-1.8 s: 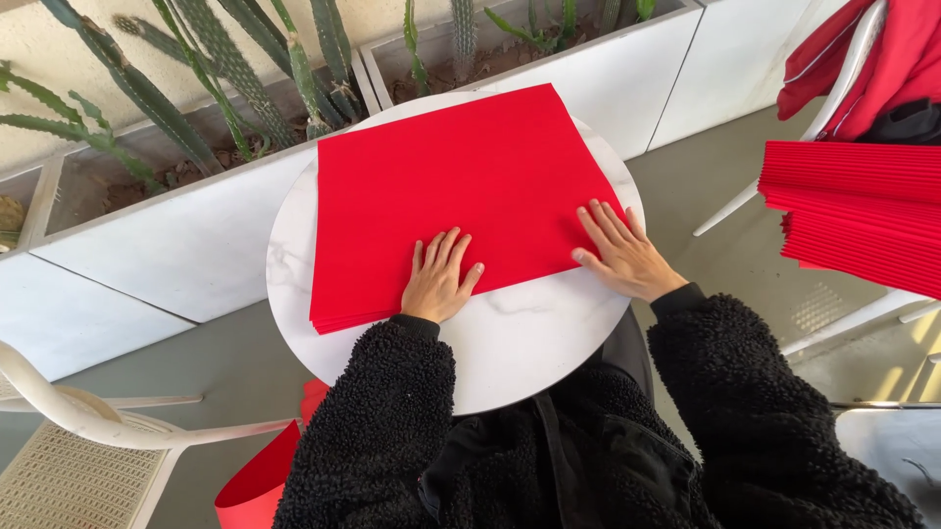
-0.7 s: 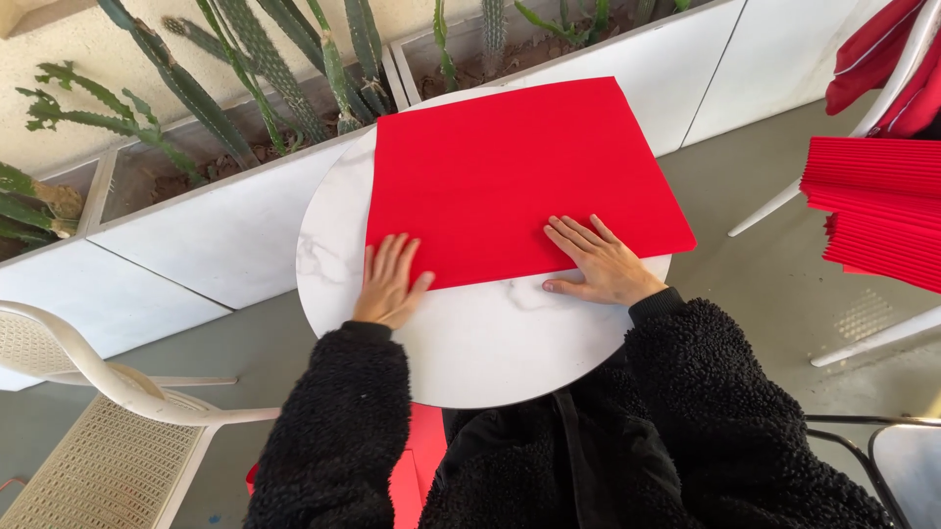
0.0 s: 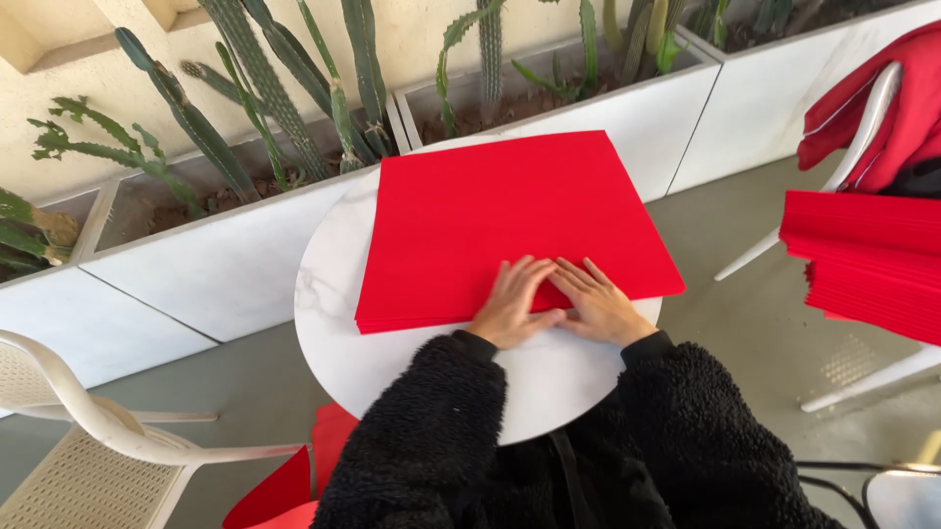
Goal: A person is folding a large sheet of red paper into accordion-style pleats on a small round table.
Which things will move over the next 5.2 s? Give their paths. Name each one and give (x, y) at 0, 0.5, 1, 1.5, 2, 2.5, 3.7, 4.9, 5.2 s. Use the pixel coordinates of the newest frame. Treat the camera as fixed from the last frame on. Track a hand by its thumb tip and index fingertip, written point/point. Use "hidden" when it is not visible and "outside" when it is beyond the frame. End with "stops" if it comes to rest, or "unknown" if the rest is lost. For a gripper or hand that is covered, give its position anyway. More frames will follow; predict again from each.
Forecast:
left hand: (562, 316)/(554, 265) (493, 315)/(484, 307) (483, 333)/(456, 318) (449, 335)/(420, 327) (459, 320)/(429, 318) (497, 296)/(486, 265) (558, 321)/(547, 269) (439, 309)/(415, 279) (575, 323)/(559, 273)
right hand: (551, 319)/(547, 278) (542, 320)/(549, 301) (550, 318)/(570, 306) (590, 315)/(599, 305) (575, 308)/(590, 288) (507, 323)/(503, 281) (584, 313)/(581, 266) (572, 318)/(575, 270) (574, 316)/(573, 279)

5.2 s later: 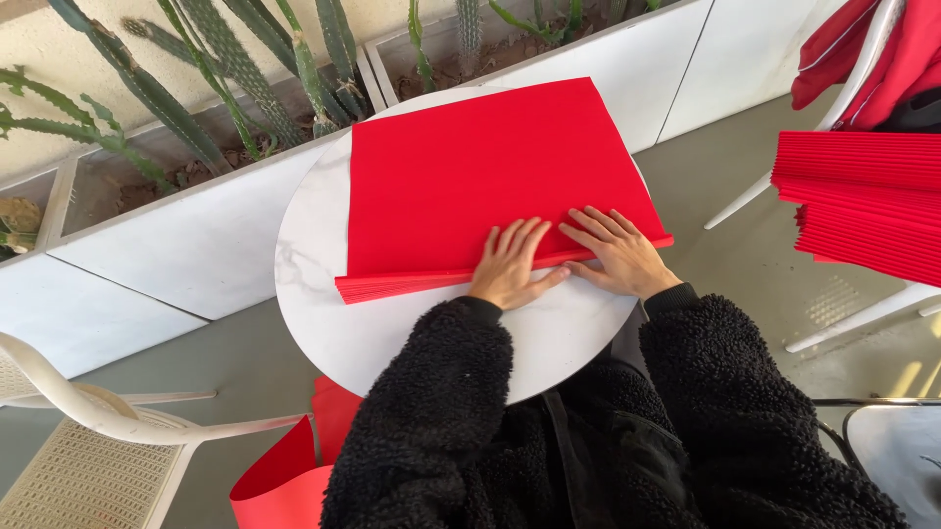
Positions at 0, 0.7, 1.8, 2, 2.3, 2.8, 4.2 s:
large red paper sheet: (490, 184) (482, 178) (493, 184) (467, 184) (482, 172) (406, 87) (490, 200)
left hand: (567, 276)/(549, 224) (465, 263)/(466, 246) (497, 262)/(498, 247) (490, 247)/(486, 232) (519, 239)/(519, 218) (544, 292)/(553, 283) (498, 304)/(462, 254)
right hand: (565, 268)/(564, 230) (529, 264)/(532, 232) (530, 245)/(522, 240) (526, 254)/(531, 249) (523, 207)/(526, 217) (479, 176)/(452, 159) (498, 300)/(500, 247)

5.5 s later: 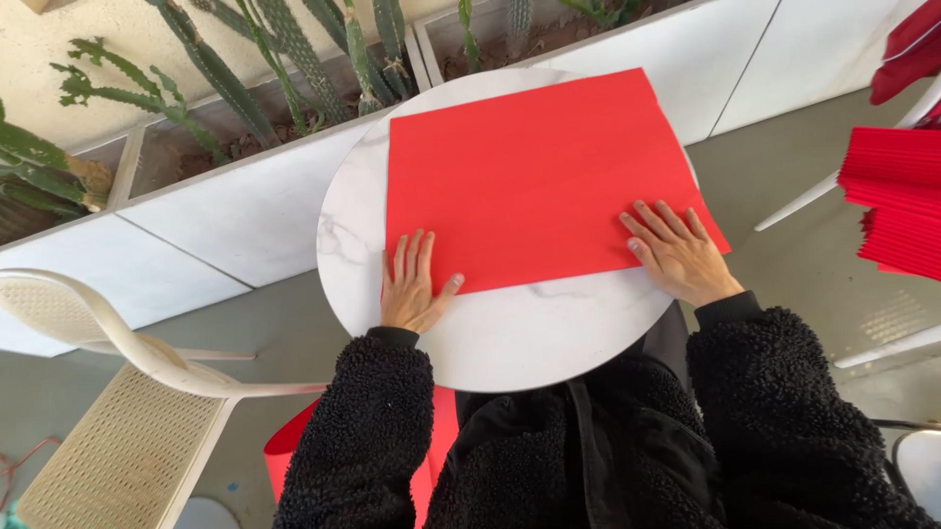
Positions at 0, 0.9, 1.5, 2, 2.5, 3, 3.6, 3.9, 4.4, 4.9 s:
large red paper sheet: (537, 184) (531, 189) (531, 171) (527, 176) (527, 173) (527, 170) (526, 163) (534, 159) (519, 166) (519, 167)
left hand: (462, 280)/(432, 234) (507, 297)/(491, 248) (521, 267)/(503, 256) (471, 279)/(448, 265) (471, 278)/(448, 272) (466, 272)/(436, 267) (496, 253)/(470, 249) (501, 242)/(477, 234) (510, 243)/(531, 233) (519, 243)/(524, 232)
right hand: (630, 245)/(625, 218) (594, 280)/(587, 227) (554, 260)/(559, 250) (627, 252)/(637, 237) (631, 252)/(635, 238) (623, 251)/(634, 237) (598, 240)/(589, 230) (552, 234)/(558, 227) (554, 239)/(559, 235) (545, 236)/(546, 224)

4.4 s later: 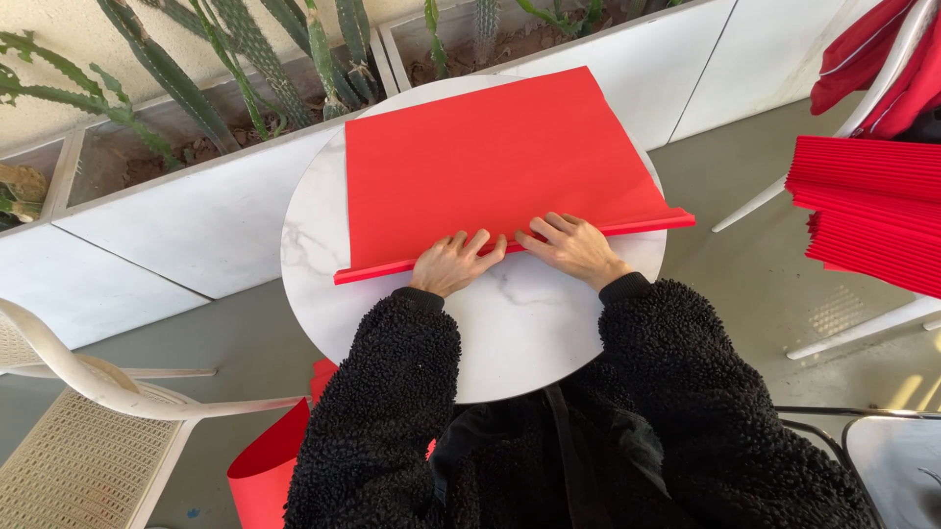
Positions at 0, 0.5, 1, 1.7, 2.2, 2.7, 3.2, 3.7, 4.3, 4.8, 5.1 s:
large red paper sheet: (490, 172) (490, 173) (470, 173) (500, 176) (502, 176) (507, 178) (493, 188) (517, 172) (474, 190) (527, 164) (498, 174)
left hand: (482, 249)/(503, 239) (491, 249)/(496, 238) (476, 249)/(474, 240) (506, 257)/(505, 245) (413, 290)/(407, 277) (521, 259)/(518, 244) (405, 310)/(399, 295) (530, 249)/(538, 234) (472, 276)/(477, 278) (512, 235)/(519, 220) (491, 253)/(491, 248)
right hand: (526, 245)/(531, 241) (517, 243)/(518, 230) (577, 222)/(567, 214) (515, 253)/(511, 238) (527, 260)/(530, 245) (536, 253)/(538, 244) (526, 263)/(528, 254) (546, 250)/(541, 241) (501, 268)/(497, 260) (543, 239)/(537, 229) (524, 253)/(518, 245)

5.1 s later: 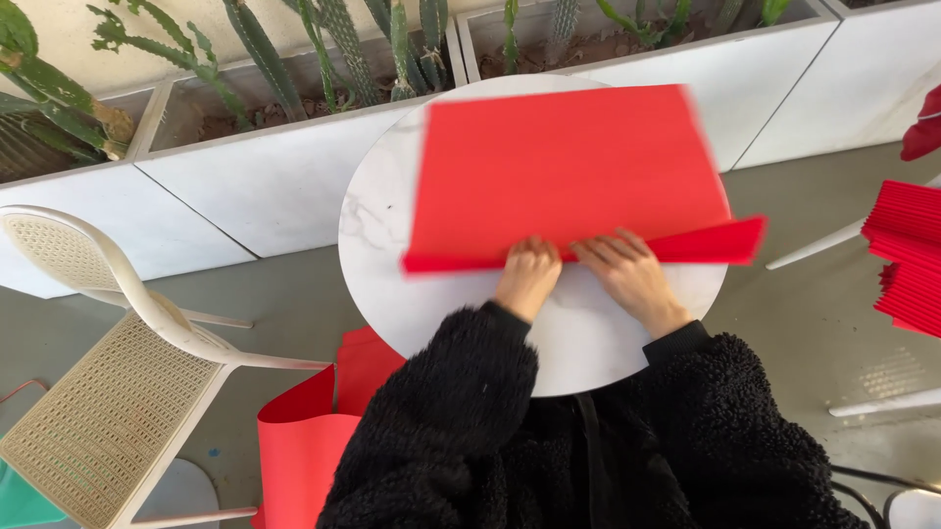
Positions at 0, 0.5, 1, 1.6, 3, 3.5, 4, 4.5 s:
large red paper sheet: (568, 179) (618, 192) (603, 173) (607, 151) (483, 206) (610, 177) (544, 175) (549, 178)
left hand: (546, 257)/(546, 251) (556, 234)/(558, 219) (562, 240)/(568, 222) (626, 198)/(634, 171) (412, 316)/(408, 289) (566, 246)/(574, 229) (515, 254)/(520, 232) (529, 276)/(534, 244)
right hand: (582, 262)/(577, 252) (588, 251)/(580, 240) (591, 247)/(590, 235) (643, 168)/(641, 161) (480, 294)/(459, 287) (604, 249)/(583, 242) (644, 248)/(639, 242) (621, 264)/(640, 251)

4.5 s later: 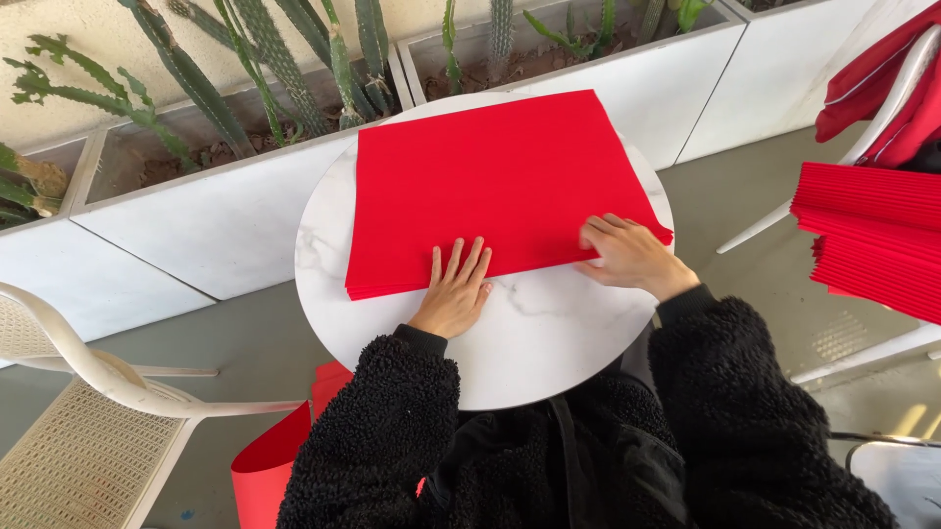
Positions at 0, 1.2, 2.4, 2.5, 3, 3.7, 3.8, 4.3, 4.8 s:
large red paper sheet: (496, 188) (510, 188) (517, 188) (518, 187) (518, 184) (516, 187) (517, 189) (517, 186) (508, 177)
left hand: (488, 285)/(490, 253) (446, 242)/(423, 218) (456, 263)/(431, 232) (476, 264)/(454, 226) (493, 275)/(481, 258) (509, 278)/(483, 264) (507, 281)/(481, 266) (458, 278)/(429, 273) (492, 255)/(469, 248)
right hand: (574, 263)/(590, 249) (597, 246)/(594, 217) (576, 264)/(592, 224) (528, 277)/(535, 230) (537, 273)/(542, 249) (536, 267)/(544, 258) (535, 271)/(547, 259) (595, 263)/(606, 254) (562, 244)/(571, 241)

